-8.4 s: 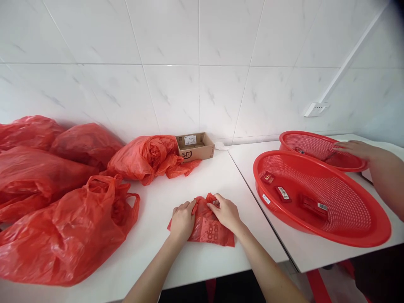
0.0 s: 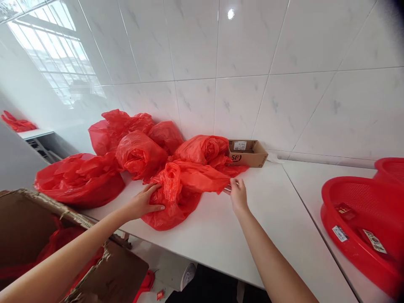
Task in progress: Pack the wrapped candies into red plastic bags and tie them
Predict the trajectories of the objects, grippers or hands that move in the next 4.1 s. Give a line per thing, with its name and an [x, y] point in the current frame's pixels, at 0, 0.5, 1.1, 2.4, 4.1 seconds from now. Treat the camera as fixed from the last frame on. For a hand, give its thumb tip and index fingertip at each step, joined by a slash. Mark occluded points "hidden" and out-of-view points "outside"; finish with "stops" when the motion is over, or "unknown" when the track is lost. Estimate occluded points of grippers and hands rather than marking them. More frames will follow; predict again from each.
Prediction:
red plastic bag with handles: [205, 178] [248, 210] [238, 225] [255, 213] [279, 240]
large bundle of red plastic bags: [169, 199] [161, 189] stops
red candy packet with white label: [374, 242] [374, 242] [374, 242] [374, 242] [363, 211]
left hand: [164, 204]/[161, 183] [221, 193]/[225, 175] [219, 197]/[214, 196] [244, 215]/[229, 200] [248, 211]/[239, 196]
right hand: [229, 178]/[230, 182] [286, 193]/[282, 195] [298, 203]/[295, 207] [269, 216]/[263, 203] [363, 211]/[332, 193]

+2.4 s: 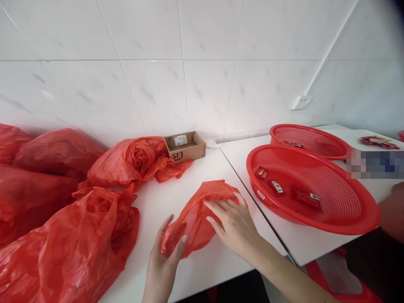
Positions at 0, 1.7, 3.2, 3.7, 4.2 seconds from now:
red plastic bag with handles: [199, 219] [223, 236] [225, 239] [220, 237] [215, 234]
red candy packet with white label: [277, 187] [262, 185] [211, 242] stops
candy with white heart label: hidden hidden [235, 223] [221, 249] [221, 249]
left hand: [186, 231]/[173, 215] [188, 226]/[181, 206] [189, 230]/[179, 211] unknown
right hand: [212, 215]/[205, 203] [267, 182]/[249, 173] [256, 201]/[238, 182] [313, 147]/[306, 147] [264, 166]/[262, 171]

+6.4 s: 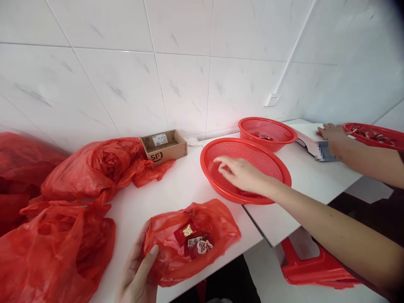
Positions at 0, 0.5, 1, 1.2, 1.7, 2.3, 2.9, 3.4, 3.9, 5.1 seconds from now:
red plastic bag with handles: [191, 241] [187, 242] [181, 245] [176, 240] [166, 239] [165, 239] [169, 238] [160, 217] [168, 228] [176, 240]
red plastic mesh basket: [245, 171] [245, 171] [245, 171] [245, 171] [246, 170] [239, 161] [286, 140] stops
large red candy packet with barcode: [261, 177] [240, 172] [198, 225] [183, 235] [175, 232] [175, 232] [175, 232] hidden hidden hidden
left hand: [157, 241]/[147, 223] [156, 243]/[148, 224] [157, 242]/[147, 222] [148, 244]/[136, 223] [123, 249]/[109, 232] [109, 256]/[116, 238] [97, 249]/[95, 247] [58, 211]/[62, 217] [118, 181]/[135, 156] [145, 208]/[158, 204]
right hand: [221, 172]/[214, 163] [237, 183]/[232, 176] [202, 244]/[184, 213] [199, 235]/[190, 212] [230, 199]/[225, 185] [237, 195]/[225, 188] [220, 198]/[217, 199] [225, 170]/[226, 172] [176, 153]/[179, 146] [164, 191]/[150, 189]

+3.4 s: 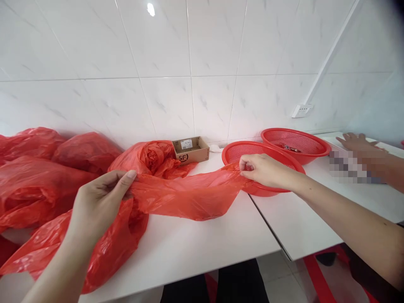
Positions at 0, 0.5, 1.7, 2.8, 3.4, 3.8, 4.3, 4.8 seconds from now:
red plastic bag with handles: [189, 195] [198, 198] [201, 215] [188, 213] [190, 221] [193, 225] [196, 222] [195, 220]
left hand: [137, 175]/[136, 181] [172, 160]/[179, 148] [180, 187]/[189, 186] [166, 212]/[172, 205] [175, 209]/[175, 219] [184, 217]/[181, 232] [184, 214]/[180, 204] [183, 206]/[189, 206]
right hand: [243, 170]/[244, 172] [207, 147]/[210, 143] [194, 177]/[184, 174] [215, 180]/[221, 187] [219, 194]/[221, 197] [200, 210]/[202, 209] [203, 203]/[204, 198] [203, 202]/[200, 199]

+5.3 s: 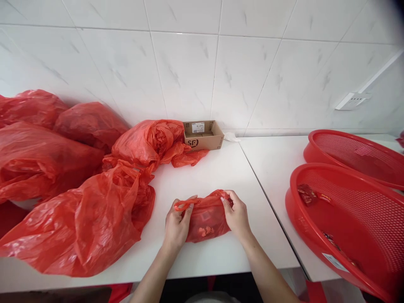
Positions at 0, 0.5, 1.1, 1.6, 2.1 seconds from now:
red plastic bag with handles: [206, 218] [205, 220] [206, 222] [199, 229] [202, 233]
left hand: [190, 205]/[195, 198] [191, 206]/[196, 211] [190, 206]/[196, 212] [169, 214]/[173, 221] [183, 232]/[180, 232]
right hand: [224, 197]/[220, 197] [222, 204]/[213, 200] [218, 201]/[218, 200] [237, 192]/[245, 206] [236, 194]/[240, 201]

